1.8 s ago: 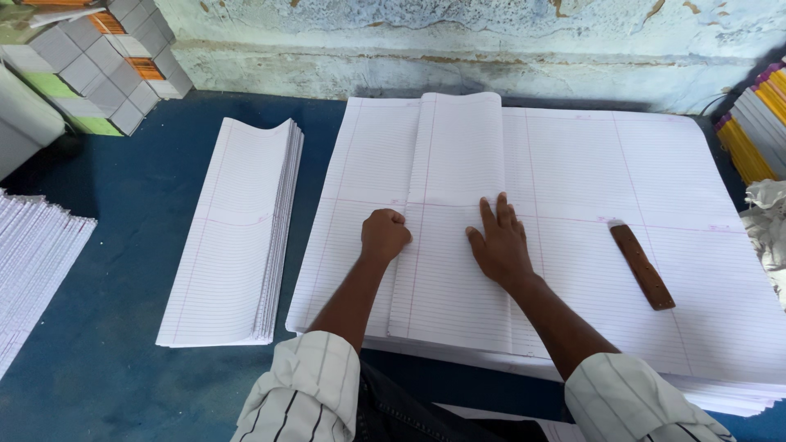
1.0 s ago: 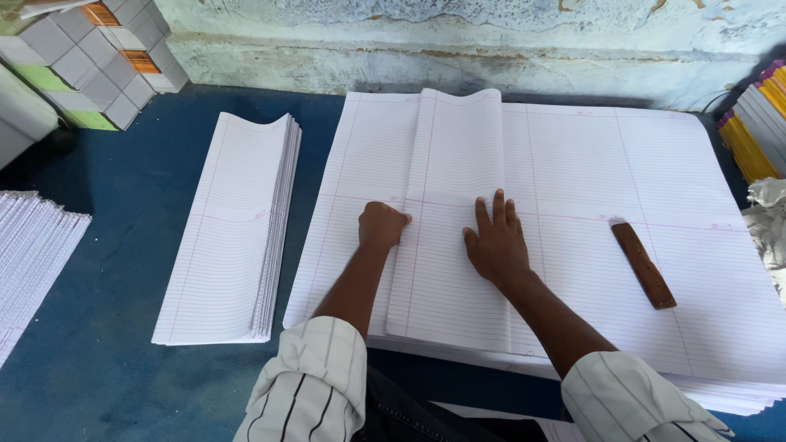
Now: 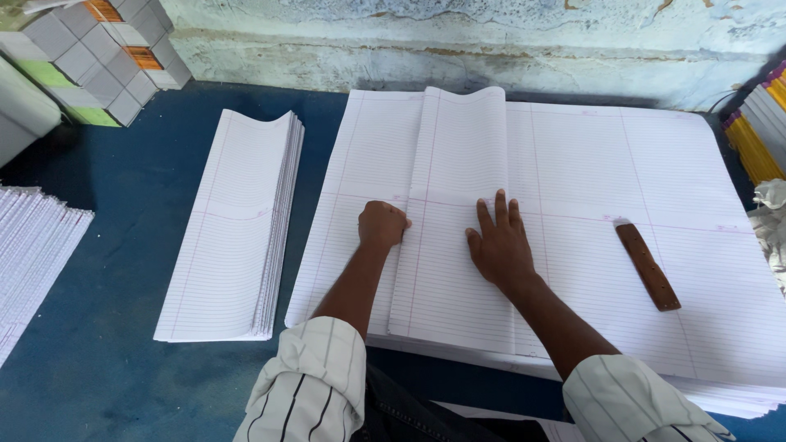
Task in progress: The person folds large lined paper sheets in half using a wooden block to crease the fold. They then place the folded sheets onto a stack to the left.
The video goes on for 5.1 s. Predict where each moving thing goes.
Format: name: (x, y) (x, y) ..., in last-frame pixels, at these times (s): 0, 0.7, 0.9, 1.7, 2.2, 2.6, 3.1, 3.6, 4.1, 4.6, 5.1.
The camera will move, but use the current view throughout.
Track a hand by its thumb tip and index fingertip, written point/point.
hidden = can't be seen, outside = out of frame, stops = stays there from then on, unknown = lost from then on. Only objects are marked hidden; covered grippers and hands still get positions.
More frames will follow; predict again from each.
brown wooden block: (647, 266) (647, 266) (647, 266) (647, 266) (647, 266) (649, 271) (643, 263) (556, 206) (507, 206) (508, 218) (515, 218)
left hand: (408, 220)/(404, 223) (413, 219)/(405, 225) (412, 219)/(401, 225) (422, 227)/(420, 219) (426, 230)/(423, 214) (426, 227)/(435, 197) (434, 233)/(444, 199) (444, 245)/(440, 205) (445, 244)/(442, 204) (443, 246)/(453, 196) (443, 246)/(453, 198)
right hand: (469, 231)/(484, 202) (467, 231)/(481, 202) (467, 232)/(481, 203) (471, 232)/(482, 205) (564, 208)/(564, 195) (616, 232)/(632, 221) (624, 262)/(646, 251) (550, 210)/(547, 198) (504, 214)/(492, 193) (506, 233)/(490, 207) (513, 234)/(501, 212)

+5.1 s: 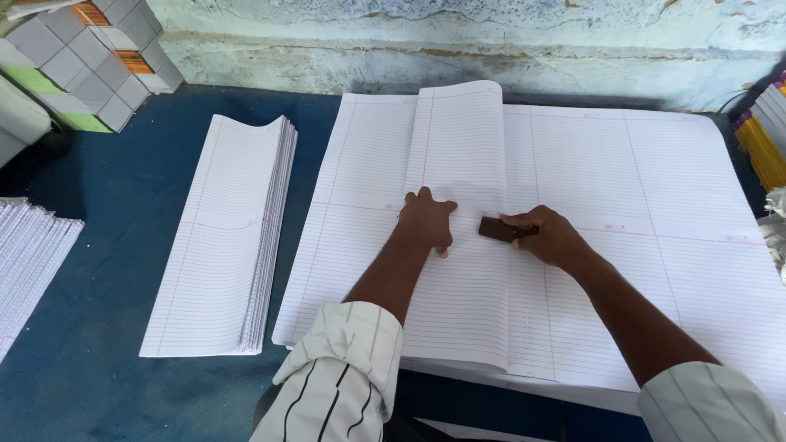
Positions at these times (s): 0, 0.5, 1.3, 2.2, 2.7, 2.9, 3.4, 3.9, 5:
brown wooden block: (516, 232) (516, 224) (513, 200) (508, 176) (505, 161) (505, 156) (506, 144) (503, 133) (510, 115)
left hand: (441, 257)/(451, 206) (439, 259)/(450, 208) (440, 258)/(449, 209) (440, 257)/(447, 205) (441, 255)/(447, 201) (442, 256)/(451, 198) (438, 260)/(453, 197) (436, 256)/(460, 186) (449, 229)/(460, 190)
right hand: (514, 245)/(502, 221) (513, 236)/(499, 212) (511, 214)/(502, 188) (508, 192)/(501, 168) (507, 179)/(503, 155) (506, 173)/(503, 148) (507, 162)/(507, 137) (504, 149)/(507, 126) (509, 130)/(519, 109)

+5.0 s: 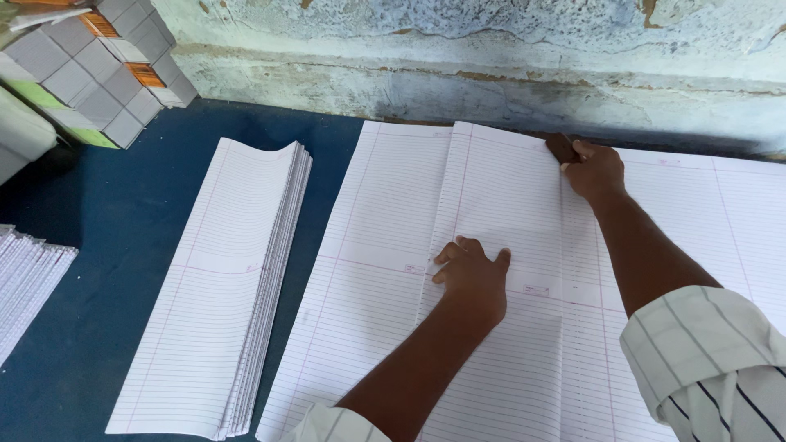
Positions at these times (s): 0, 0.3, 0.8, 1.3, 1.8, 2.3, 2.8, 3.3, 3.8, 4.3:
brown wooden block: (570, 158) (572, 158) (571, 170) (571, 190) (571, 215) (567, 238) (564, 262) (565, 292) (567, 312) (569, 331)
left hand: (485, 297)/(501, 247) (486, 300)/(501, 247) (486, 295)/(501, 247) (468, 333)/(500, 249) (470, 330)/(493, 251) (467, 341)/(467, 276) (467, 339)/(470, 276) (463, 331)/(459, 295) (463, 315)/(457, 294) (468, 330)/(457, 291)
right hand: (561, 167)/(576, 143) (564, 167)/(579, 142) (566, 181)/(575, 154) (567, 202)/(573, 173) (565, 226)/(567, 196) (563, 249)/(564, 218) (559, 275)/(557, 244) (561, 307)/(553, 272) (561, 327)/(551, 289) (563, 347)/(553, 307)

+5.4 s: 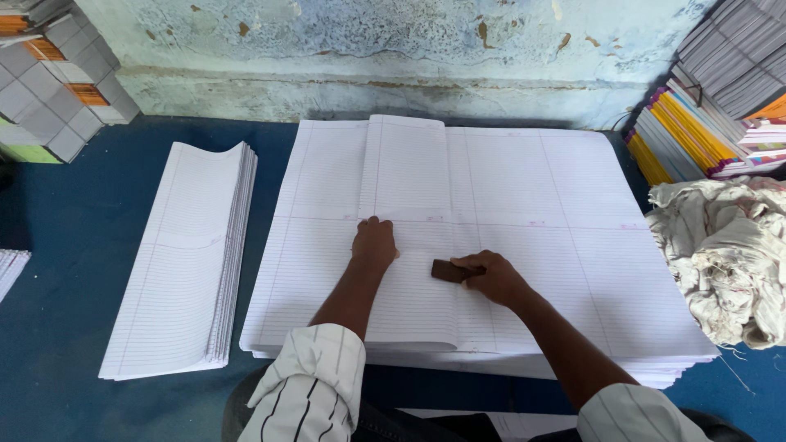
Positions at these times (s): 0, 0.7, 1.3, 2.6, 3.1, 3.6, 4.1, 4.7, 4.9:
brown wooden block: (468, 275) (473, 306) (474, 327) (628, 265) (745, 304) (740, 382) (718, 413) stops
right hand: (464, 286)/(454, 263) (470, 317)/(451, 295) (473, 338)/(451, 323) (611, 261)/(610, 243) (727, 302)/(726, 283) (719, 381)/(722, 362) (688, 419)/(710, 385) (731, 367)/(741, 365) (712, 331)/(719, 331)

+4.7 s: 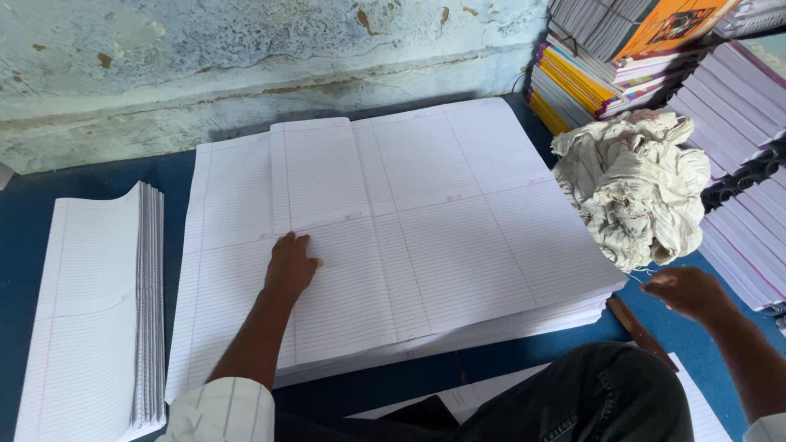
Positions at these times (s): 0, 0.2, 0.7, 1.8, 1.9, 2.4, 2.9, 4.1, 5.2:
folded lined paper sheet: (324, 226) (325, 226) (325, 228) (319, 230) (317, 230) (307, 230) (314, 212) (313, 221) (304, 231)
left hand: (321, 262)/(304, 236) (320, 263)/(310, 245) (318, 264)/(318, 254) (380, 254)/(345, 233) (378, 246)/(343, 221) (347, 240)/(343, 237) (333, 193)/(328, 199) (272, 223)/(280, 229) (276, 246)/(259, 237)
right hand: (639, 286)/(648, 283) (616, 259)/(624, 257) (485, 225)/(493, 216) (421, 260)/(426, 252) (421, 260)/(425, 252) (415, 258)/(420, 248) (382, 242)/(381, 241) (350, 247)/(361, 252) (334, 250)/(348, 242)

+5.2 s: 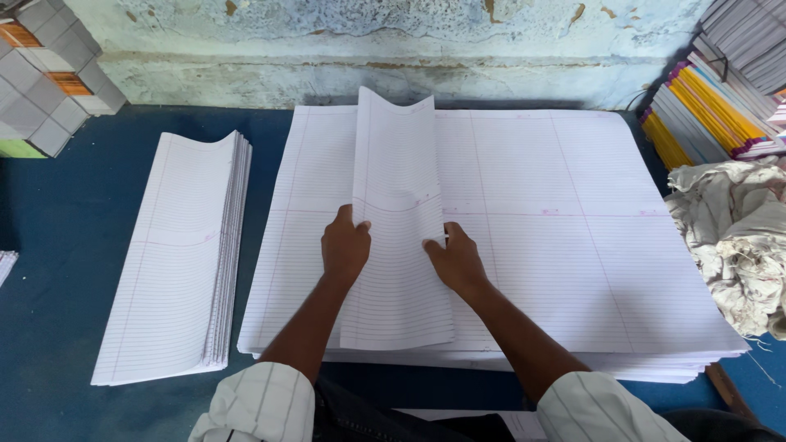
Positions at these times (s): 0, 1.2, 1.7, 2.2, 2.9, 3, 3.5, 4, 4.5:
folded lined paper sheet: (397, 215) (219, 206) (163, 231) (161, 247) (170, 253) (172, 254) (178, 254) (176, 252) (172, 249)
left hand: (367, 225)/(350, 211) (182, 212)/(162, 196) (128, 236)/(108, 220) (124, 260)/(105, 247) (137, 265)/(119, 253) (134, 270)/(118, 258) (136, 266)/(133, 270) (137, 264)/(110, 254) (177, 241)/(157, 219)
right hand: (425, 242)/(437, 236) (248, 231)/(267, 221) (193, 267)/(216, 245) (180, 291)/(202, 269) (191, 294)/(213, 271) (195, 298)/(218, 276) (180, 315)/(236, 284) (180, 302)/(238, 265) (208, 247)/(249, 215)

